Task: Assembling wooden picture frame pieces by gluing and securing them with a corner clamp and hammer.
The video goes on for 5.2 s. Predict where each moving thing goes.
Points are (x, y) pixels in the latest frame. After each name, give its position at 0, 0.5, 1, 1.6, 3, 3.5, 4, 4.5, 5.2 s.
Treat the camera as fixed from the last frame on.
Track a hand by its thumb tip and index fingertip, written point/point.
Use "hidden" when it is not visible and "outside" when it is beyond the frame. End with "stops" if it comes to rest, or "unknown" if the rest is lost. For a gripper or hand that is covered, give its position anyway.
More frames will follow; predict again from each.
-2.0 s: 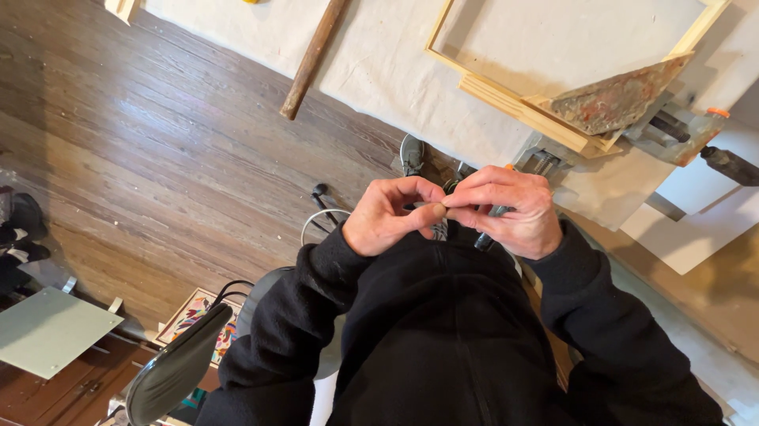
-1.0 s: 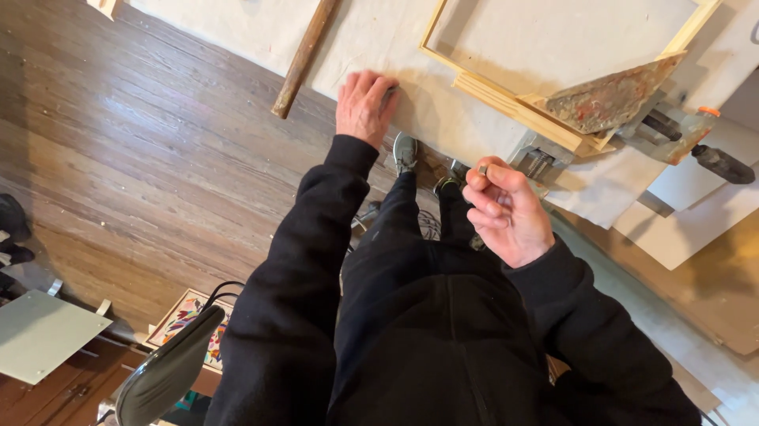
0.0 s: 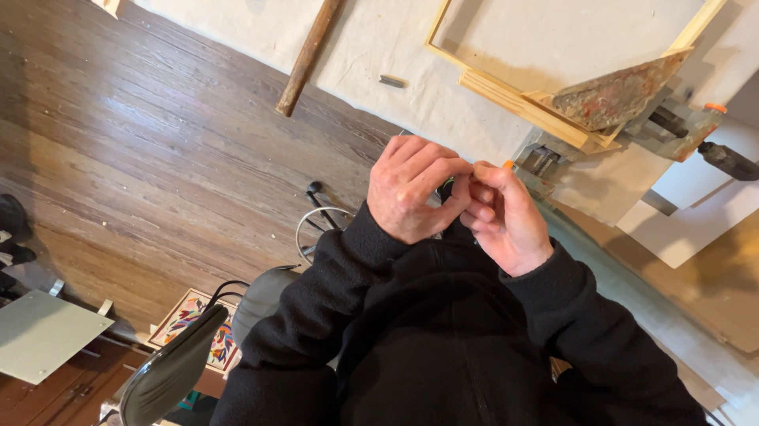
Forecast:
wooden-handled hammer: (321, 25) (321, 25) (321, 25) (321, 25) (321, 25) (321, 25) (321, 25) (332, 23) outside
small metal staple: (473, 169) (472, 177) (471, 184) (468, 190) (444, 211) (422, 202) hidden hidden hidden
left hand: (459, 181)/(467, 169) (468, 183)/(449, 186) (429, 195)/(417, 202) (458, 201)/(458, 195) (441, 221)/(437, 199) (411, 208)/(412, 194) (294, 101)/(289, 99) (313, 78)/(306, 80) (591, 199)/(591, 192)
right hand: (485, 168)/(495, 190) (477, 178)/(479, 188) (480, 180)/(473, 188) (476, 194)/(484, 190) (455, 204)/(448, 211) (431, 208)/(431, 202) (424, 203)/(421, 191) (420, 139)/(404, 149) (697, 125)/(684, 119)

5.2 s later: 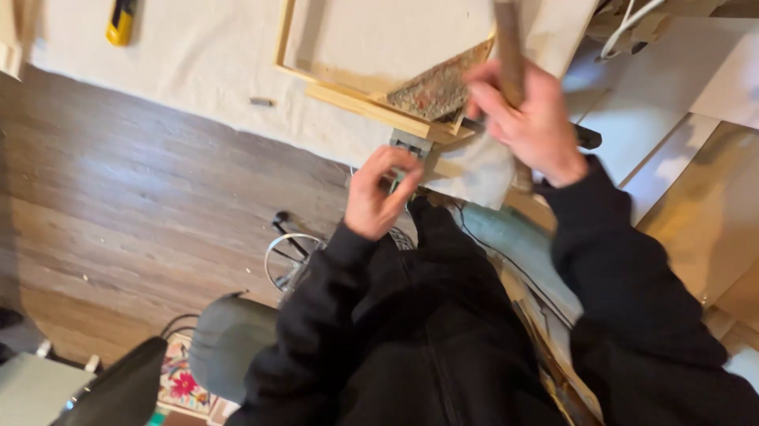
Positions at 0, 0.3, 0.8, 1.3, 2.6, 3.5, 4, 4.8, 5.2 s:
wooden-handled hammer: (511, 59) (522, 89) (503, 100) (490, 111) (512, 185) (483, 186) (514, 195) (501, 194) (496, 185)
left hand: (417, 171)/(416, 165) (463, 140)/(463, 130) (461, 138)/(461, 129) (457, 142)/(457, 130) (456, 141)/(449, 138) (451, 138)/(443, 132) (447, 136)/(443, 134) (448, 136)/(442, 74) (448, 135)/(442, 73)
right hand: (468, 90)/(462, 87) (484, 126)/(499, 127) (474, 128)/(493, 125) (470, 127)/(488, 125) (526, 230)/(536, 193) (502, 224)/(505, 189) (523, 232)/(539, 194) (516, 239)/(523, 207) (513, 226)/(523, 196)

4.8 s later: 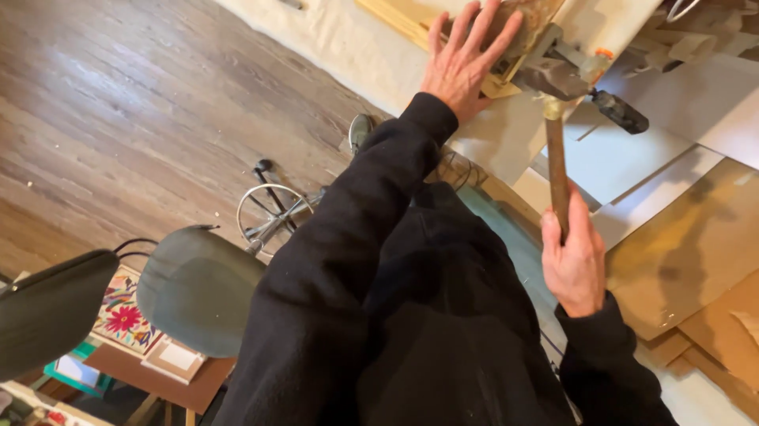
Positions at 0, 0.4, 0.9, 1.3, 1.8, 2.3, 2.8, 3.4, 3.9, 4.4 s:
wooden-handled hammer: (556, 154) (545, 150) (543, 145) (576, 154) (530, 147) (558, 139) (310, 29) outside outside outside
black clamp screw handle with lettering: (619, 111) (619, 111) (619, 111) (619, 111) (619, 111) (619, 111) (619, 111) (633, 140) (635, 142) (650, 145)
worn black clamp screw handle: hidden hidden hidden hidden hidden hidden (412, 173) (412, 173) (423, 171) (429, 185)
left hand: (490, 100)/(519, 15) (493, 97)/(520, 12) (493, 99)/(522, 11) (492, 101)/(521, 10) (487, 100)/(520, 10) (492, 97)/(518, 6) (340, 86)/(338, 69) (304, 26)/(286, 2) (440, 174)/(421, 184) (439, 186)/(421, 194)
right hand: (547, 214)/(564, 182) (542, 203)/(562, 174) (538, 201)/(556, 173) (550, 201)/(572, 175) (542, 197)/(561, 170) (546, 196)/(560, 165) (418, 186)/(420, 141) (610, 139)/(624, 135) (607, 148)/(623, 158) (623, 140)/(638, 151)

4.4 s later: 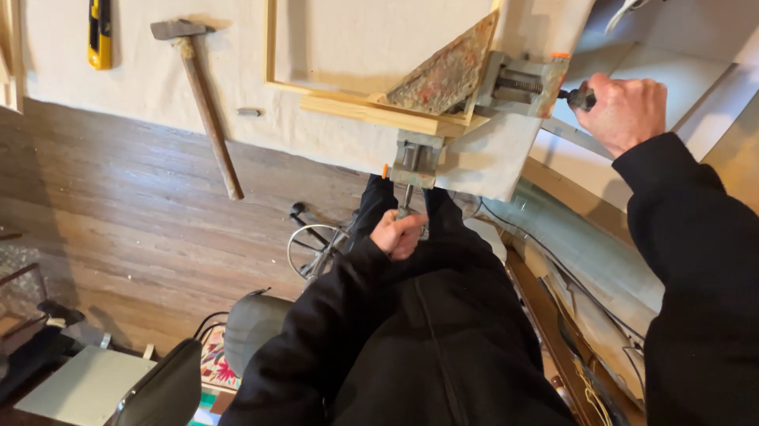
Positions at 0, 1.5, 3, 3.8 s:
light wooden picture frame: (382, 26) (382, 26) (382, 26) (408, 20)
left hand: (418, 216)/(404, 231) (407, 233)/(407, 231) (439, 120)/(416, 58) (329, 58)/(289, 22)
right hand: (570, 105)/(591, 107) (627, 92)/(608, 113) (600, 117)/(627, 99) outside

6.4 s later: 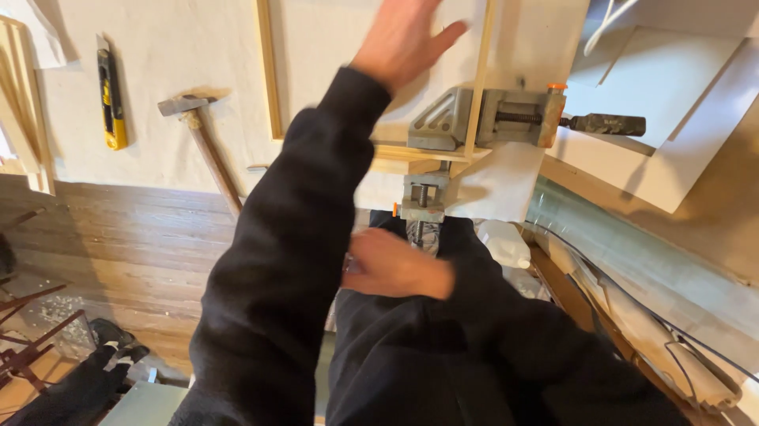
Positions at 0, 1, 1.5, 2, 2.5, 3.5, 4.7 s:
light wooden picture frame: (374, 53) (354, 56) (357, 58) (358, 58) (354, 59) (354, 61) (347, 68)
paint-stained triangular plate: hidden (398, 95) (431, 112) (435, 114) (412, 131) (412, 133) (413, 122)
short wooden spacer strip: (397, 166) (397, 166) (397, 166) (397, 166) (346, 161) (347, 162) (384, 158)
right hand: (335, 267)/(326, 246) (460, 55)/(480, 29) (475, 53)/(481, 33) (473, 58)/(478, 31) (433, 156)/(386, 107) (432, 159)/(394, 117) (466, 172)/(476, 166)

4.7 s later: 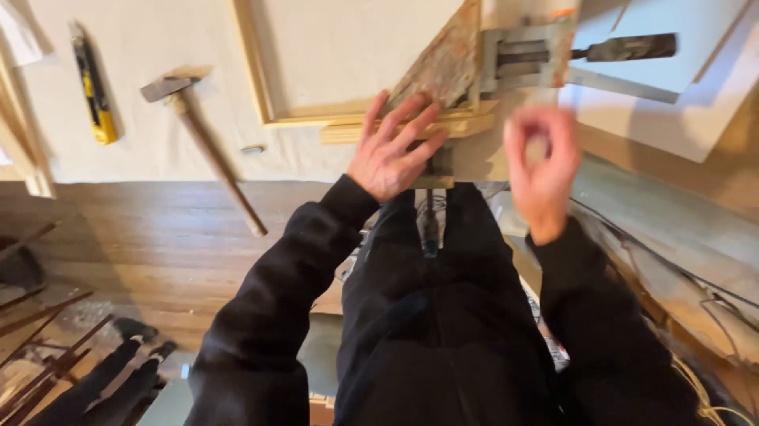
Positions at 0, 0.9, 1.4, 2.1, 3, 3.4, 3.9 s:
short wooden spacer strip: (403, 128) (398, 141) (399, 136) (391, 140) (387, 140) stops
worn black clamp screw handle: (431, 234) (425, 239) (423, 239) stops
left hand: (419, 155)/(441, 132) (427, 158)/(437, 145) (429, 158)/(437, 143) (426, 154)/(433, 141) (407, 147)/(417, 124) (342, 127)/(362, 114) (341, 129)/(364, 115)
right hand: (494, 132)/(504, 124) (421, 242)/(431, 225) (433, 232)/(415, 229) (435, 240)/(423, 232) (445, 140)/(449, 102) stops

